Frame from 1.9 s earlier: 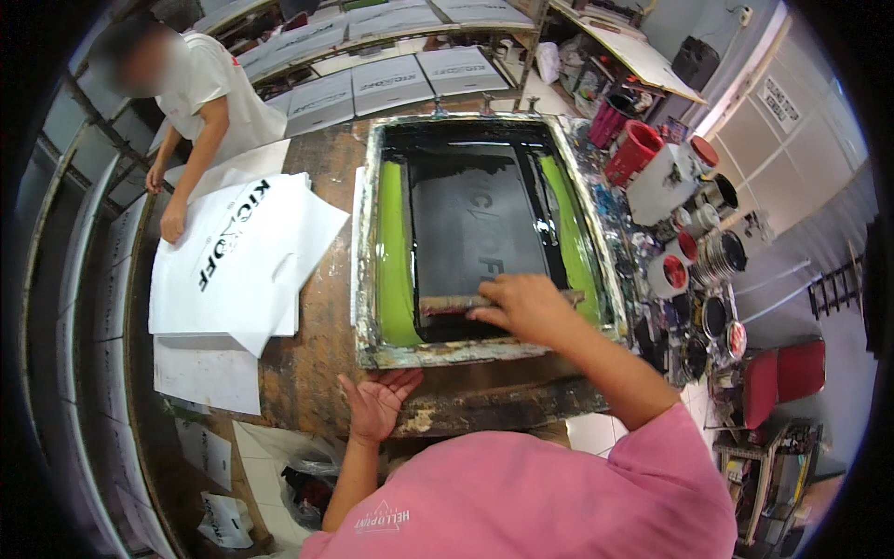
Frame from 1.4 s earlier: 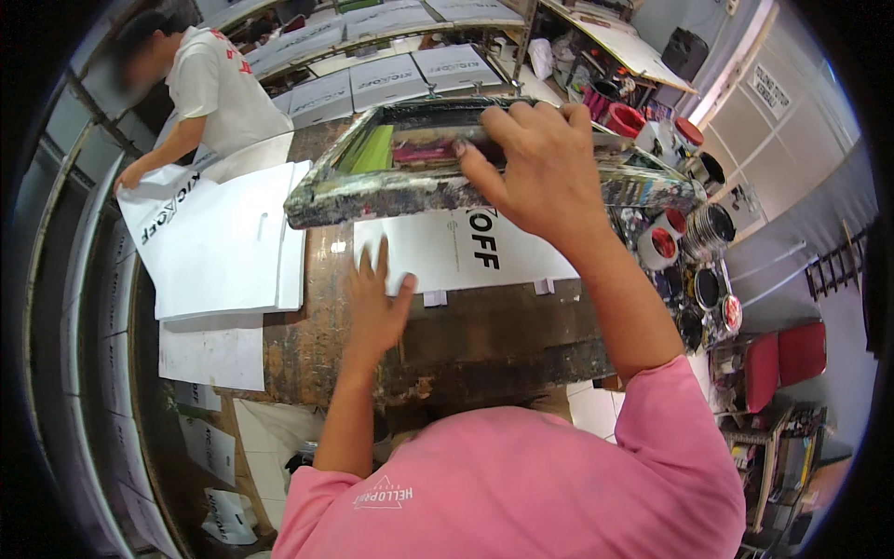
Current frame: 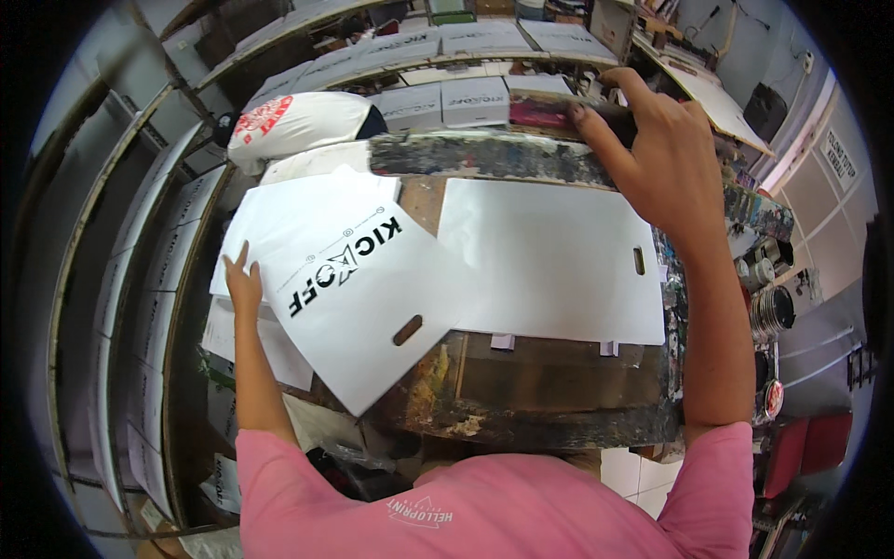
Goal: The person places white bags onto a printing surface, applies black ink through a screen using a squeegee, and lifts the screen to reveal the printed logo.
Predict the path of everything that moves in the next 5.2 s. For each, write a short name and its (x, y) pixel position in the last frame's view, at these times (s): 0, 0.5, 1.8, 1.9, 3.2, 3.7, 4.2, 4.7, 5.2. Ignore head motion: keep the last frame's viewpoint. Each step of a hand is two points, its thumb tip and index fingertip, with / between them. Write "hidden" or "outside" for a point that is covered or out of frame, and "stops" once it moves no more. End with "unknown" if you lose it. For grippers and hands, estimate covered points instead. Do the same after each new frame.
screen printing frame: (531, 157) (554, 252) (551, 256) (558, 258) (582, 131) (596, 206) (560, 261) (555, 262) (563, 259)
wooden squeegee: (594, 115) (573, 303) (563, 334) (566, 334) (600, 96) (606, 193) (554, 356) (552, 194) (572, 343)
white plastic bag: (356, 286) (319, 275) (319, 275) (319, 275) (319, 275) (319, 275) (319, 275) hidden hidden
white plastic bag: (552, 261) hidden hidden hidden (457, 261) (349, 232) stops
left hand: (264, 260)/(247, 244) (424, 356)/(470, 350) (436, 358)/(468, 356) (424, 356)/(461, 354) (333, 269)/(324, 249) (385, 285)/(397, 245) (418, 362)/(455, 361) (408, 375)/(452, 370) (406, 365)/(457, 361)
right hand: (587, 118)/(617, 92) (579, 313)/(568, 291) (547, 344)/(565, 322) (547, 344)/(565, 320) (585, 97)/(619, 103) (576, 202)/(612, 141) (536, 366)/(543, 342) (531, 203)/(541, 193) (547, 352)/(561, 335)

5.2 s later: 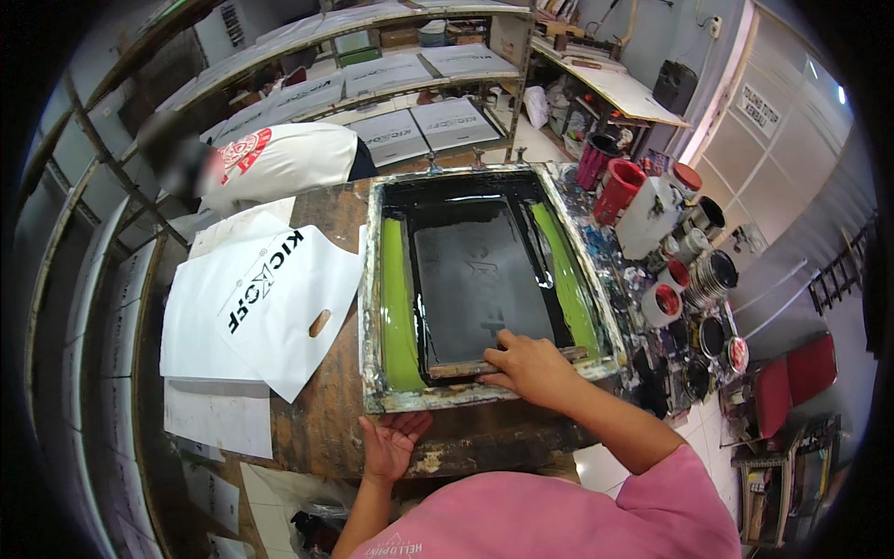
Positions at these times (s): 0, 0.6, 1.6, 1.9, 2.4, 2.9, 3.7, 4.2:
screen printing frame: (482, 282) (479, 216) (494, 205) (490, 211) (473, 278) (461, 292) (455, 296) (469, 233)
wooden squeegee: (506, 363) (501, 197) (503, 172) (505, 175) (494, 299) (468, 213) (489, 366) (478, 187)
white plastic bag: hidden (470, 314) (367, 326) (258, 316) stops
white plastic bag: hidden hidden (546, 311) (546, 311) hidden hidden hidden (474, 306)
left hand: (352, 418)/(399, 403) (433, 381)/(388, 348) (252, 363)/(231, 327) (190, 333)/(167, 314) (360, 411)/(405, 399) (379, 414)/(411, 402) (379, 399)/(417, 391) (434, 378)/(385, 342)
right hand: (483, 377)/(494, 358) (463, 208)/(502, 186) (461, 173)/(502, 158) (455, 183)/(493, 155) (492, 308)/(480, 288) (456, 221)/(459, 206) (488, 368)/(498, 348) (464, 197)/(489, 171)

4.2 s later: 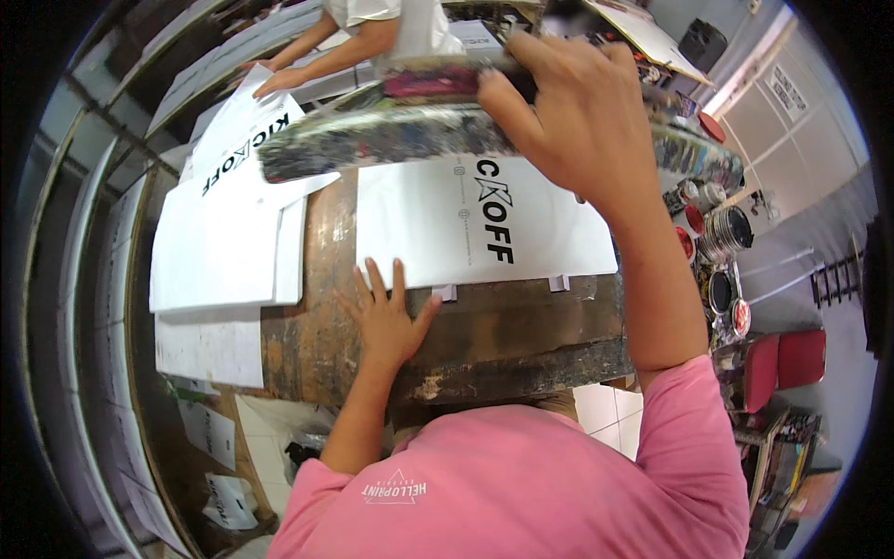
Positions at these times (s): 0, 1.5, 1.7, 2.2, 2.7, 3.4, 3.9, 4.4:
screen printing frame: (496, 126) (484, 80) (487, 141) (481, 198) (477, 200) (510, 166) (508, 107) (486, 68)
wooden squeegee: (510, 77) (501, 29) (511, 114) (501, 283) (472, 126) (533, 209) (525, 69) (498, 19)
white plastic bag: (482, 221) (282, 241) (267, 239) stops
white plastic bag: hidden (434, 261) (434, 261) (434, 261) (434, 261) (434, 261) (486, 225) (466, 195)
left hand: (436, 296)/(384, 256) (186, 258)/(161, 242) (318, 264)/(315, 207) (355, 334)/(402, 318) (351, 345)/(392, 322) (307, 336)/(374, 277) (444, 299)/(392, 264) (354, 242)/(335, 220)
right hand: (495, 84)/(522, 63) (487, 31)/(511, 15) (504, 129)/(514, 55) (484, 301)/(485, 273) (448, 139)/(461, 126) (495, 232)/(523, 205) (487, 66)/(528, 57) (480, 4)/(523, 25)

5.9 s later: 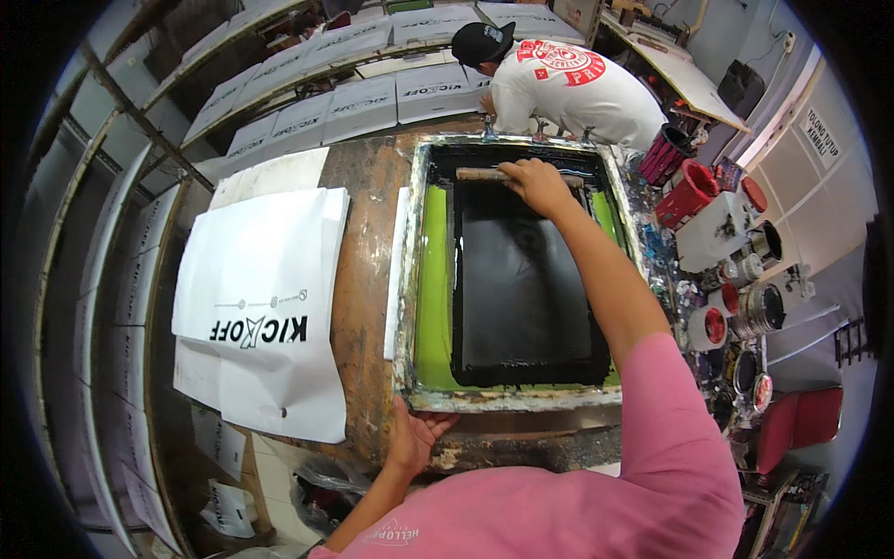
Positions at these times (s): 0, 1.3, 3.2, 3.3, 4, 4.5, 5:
screen printing frame: (517, 266) (557, 272) (525, 219) (517, 227) (521, 276) stops
wooden squeegee: (520, 177) (564, 332) (572, 186) (567, 187) (534, 385) (518, 204) (539, 354)
left hand: (392, 395)/(433, 385) (372, 411)/(410, 358) (271, 289)/(253, 274) (255, 292)/(241, 283) (379, 395)/(440, 387) (370, 413)/(431, 397) (367, 407)/(427, 396)
right hand: (507, 187)/(502, 171) (527, 347)/(556, 322) (581, 196)/(602, 138) (578, 203)/(598, 141) (514, 397)/(524, 373) (493, 213)/(509, 199) (510, 368)/(527, 346)

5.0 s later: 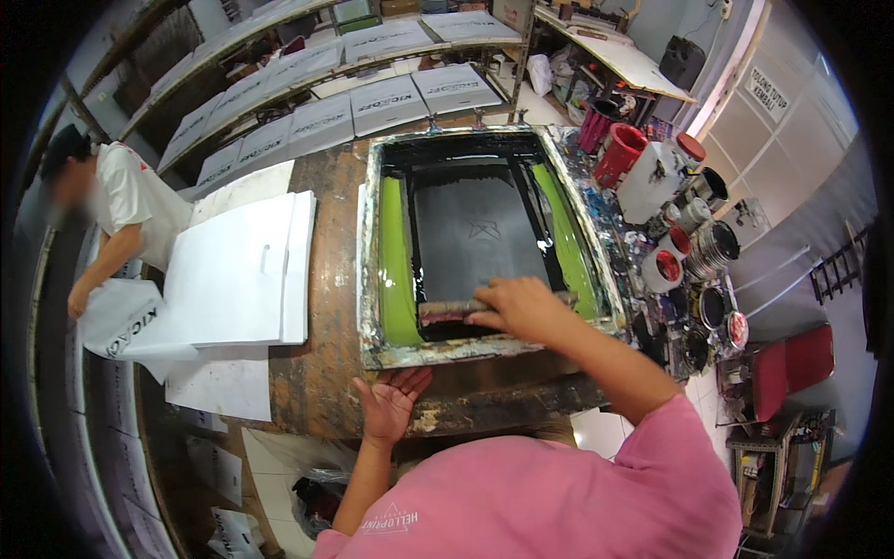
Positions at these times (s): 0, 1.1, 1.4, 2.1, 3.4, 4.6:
screen printing frame: (478, 240) (451, 110) (456, 105) (454, 140) (472, 189) (480, 246)
wooden squeegee: (496, 306) (447, 72) (461, 61) (473, 90) (493, 158) (466, 197)
white plastic bag: hidden (470, 244) (474, 239) (462, 250) (248, 301) (248, 301)
left hand: (346, 380)/(401, 363) (441, 337)/(393, 309) (430, 261)/(392, 245) (450, 303)/(404, 276) (325, 333)/(342, 264) (356, 376)/(405, 358)
right hand: (470, 320)/(484, 302) (435, 51)/(493, 86) (445, 51)/(494, 78) (447, 93)/(486, 93) (457, 162)/(488, 108) (441, 205)/(456, 197)

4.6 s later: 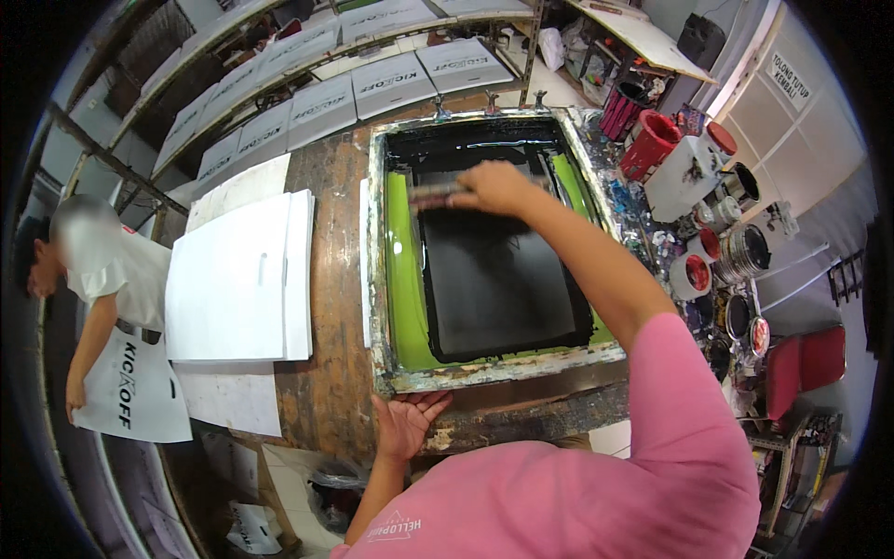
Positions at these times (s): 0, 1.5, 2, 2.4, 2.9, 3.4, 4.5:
screen printing frame: (496, 249) (486, 127) (463, 154) (479, 245) (492, 251) (494, 249) (498, 179)
wooden squeegee: (479, 193) (481, 65) (480, 84) (519, 302) (472, 141) (503, 286) (505, 124)
white plastic bag: hidden (439, 249) (244, 314) stops
white plastic bag: hidden (556, 291) (556, 291) hidden hidden hidden (492, 275)
left hand: (367, 396)/(418, 371) (326, 315)/(303, 289) (173, 376)/(158, 360) (342, 382)/(390, 337) (373, 385)/(415, 370) (384, 383)/(417, 370) (452, 355)/(398, 322)
right hand: (451, 204)/(468, 192) (445, 41)/(512, 88) (454, 90)/(504, 66) (522, 318)/(511, 294) (454, 149)/(455, 139) (483, 305)/(484, 278) (483, 129)/(525, 105)

